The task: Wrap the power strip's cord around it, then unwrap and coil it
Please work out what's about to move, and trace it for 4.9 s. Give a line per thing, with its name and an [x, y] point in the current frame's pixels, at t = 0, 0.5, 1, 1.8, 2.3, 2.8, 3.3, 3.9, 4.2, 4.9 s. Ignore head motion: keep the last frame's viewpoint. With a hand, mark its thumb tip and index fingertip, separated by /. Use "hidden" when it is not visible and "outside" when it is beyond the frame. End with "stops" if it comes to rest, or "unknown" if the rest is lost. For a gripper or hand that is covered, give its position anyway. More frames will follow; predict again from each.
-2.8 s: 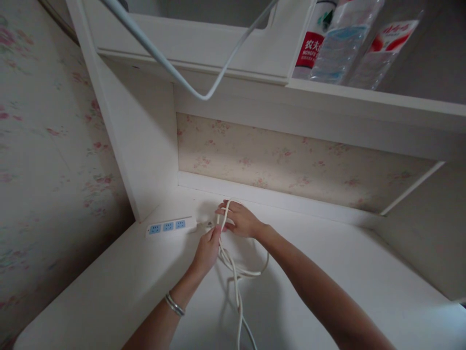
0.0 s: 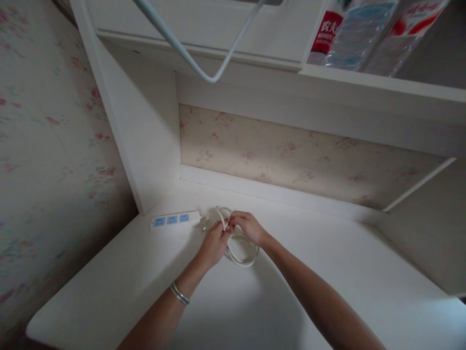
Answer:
left hand: [230, 226]/[233, 229] [224, 219]/[231, 233] [223, 219]/[223, 238] [239, 233]/[236, 244] [216, 214]/[208, 227] [210, 213]/[216, 211] [218, 216]/[221, 220] [237, 235]/[242, 220] [233, 225]/[227, 211] [230, 227]/[226, 212]
right hand: [231, 220]/[229, 227] [226, 227]/[219, 210] [234, 222]/[235, 229] [258, 211]/[258, 218] [314, 214]/[320, 225] [315, 245]/[302, 245] [291, 212]/[297, 224] [224, 212]/[228, 224] [230, 218]/[230, 217] [232, 231]/[228, 210]

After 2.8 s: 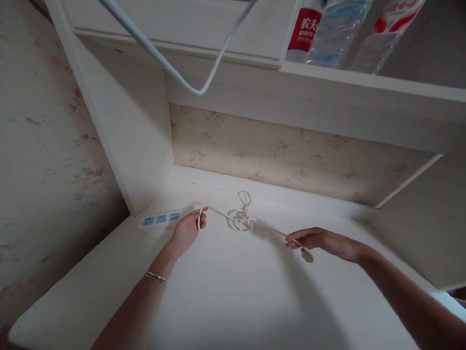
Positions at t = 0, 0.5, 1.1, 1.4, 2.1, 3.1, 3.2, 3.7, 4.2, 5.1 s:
left hand: [200, 214]/[206, 211] [208, 216]/[211, 220] [226, 234]/[232, 219] [223, 224]/[218, 211] [220, 227]/[217, 212] [218, 222]/[213, 231] [221, 225]/[214, 234] [213, 217]/[218, 223] [227, 227]/[230, 230] [223, 224]/[222, 238]
right hand: [302, 243]/[291, 243] [279, 211]/[286, 223] [214, 212]/[219, 224] [220, 218]/[220, 217] [223, 231]/[220, 210] [296, 211]/[297, 218] [299, 215]/[299, 220] [263, 247]/[266, 248] [219, 214]/[220, 225] [224, 234]/[219, 212]

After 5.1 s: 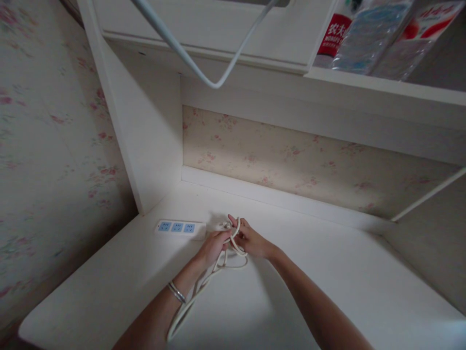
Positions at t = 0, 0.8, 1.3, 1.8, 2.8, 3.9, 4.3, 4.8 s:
white power strip with cord: [179, 227] [171, 224] [188, 232] [188, 227] [198, 197] [197, 204] stops
left hand: [232, 230]/[230, 244] [228, 227]/[225, 239] [215, 230]/[222, 221] [212, 229]/[216, 220] [201, 201]/[193, 198] [254, 265]/[256, 265] [257, 269]/[257, 277] [255, 270]/[256, 279]
right hand: [232, 240]/[228, 216] [275, 224]/[276, 228] [270, 207]/[273, 211] [259, 209]/[258, 201] [247, 288]/[245, 290] [249, 291]/[243, 293] [251, 293]/[245, 295] [251, 294]/[244, 296]

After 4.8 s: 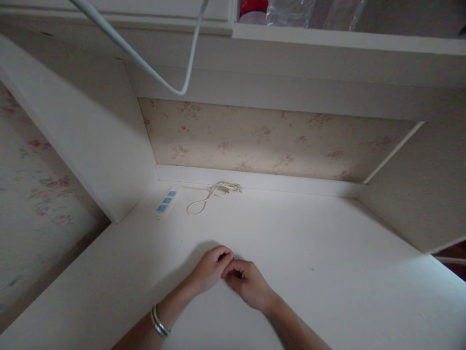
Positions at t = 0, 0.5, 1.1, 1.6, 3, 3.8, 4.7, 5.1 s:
left hand: [232, 254]/[234, 262] [232, 254]/[234, 263] [225, 254]/[231, 245] stops
right hand: [229, 278]/[222, 281] [230, 276]/[223, 280] [234, 261]/[228, 248] stops

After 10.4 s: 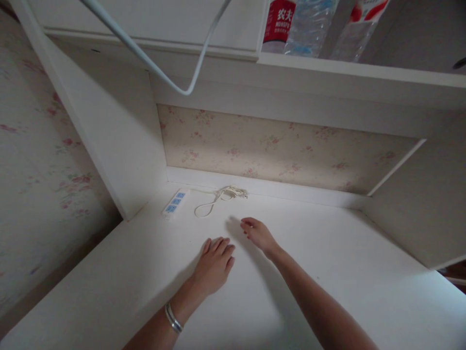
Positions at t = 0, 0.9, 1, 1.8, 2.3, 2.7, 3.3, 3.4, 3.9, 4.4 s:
white power strip with cord: [175, 202] [177, 203] [178, 203] [186, 204] stops
left hand: [233, 258]/[237, 249] [231, 256]/[236, 248] [230, 251]/[236, 245] [231, 245]/[230, 232] [231, 240]/[230, 235] [231, 244]/[236, 234] [233, 240]/[234, 240] [231, 239]/[234, 241] [229, 240]/[233, 242] [227, 239]/[229, 239]
right hand: [244, 224]/[241, 222] [253, 206]/[252, 202] [258, 217]/[257, 210] [260, 250]/[251, 243] [263, 248]/[253, 239] [260, 249]/[248, 237] [256, 253]/[243, 241] [255, 254]/[242, 242] [256, 250]/[258, 237] [252, 246]/[253, 264]

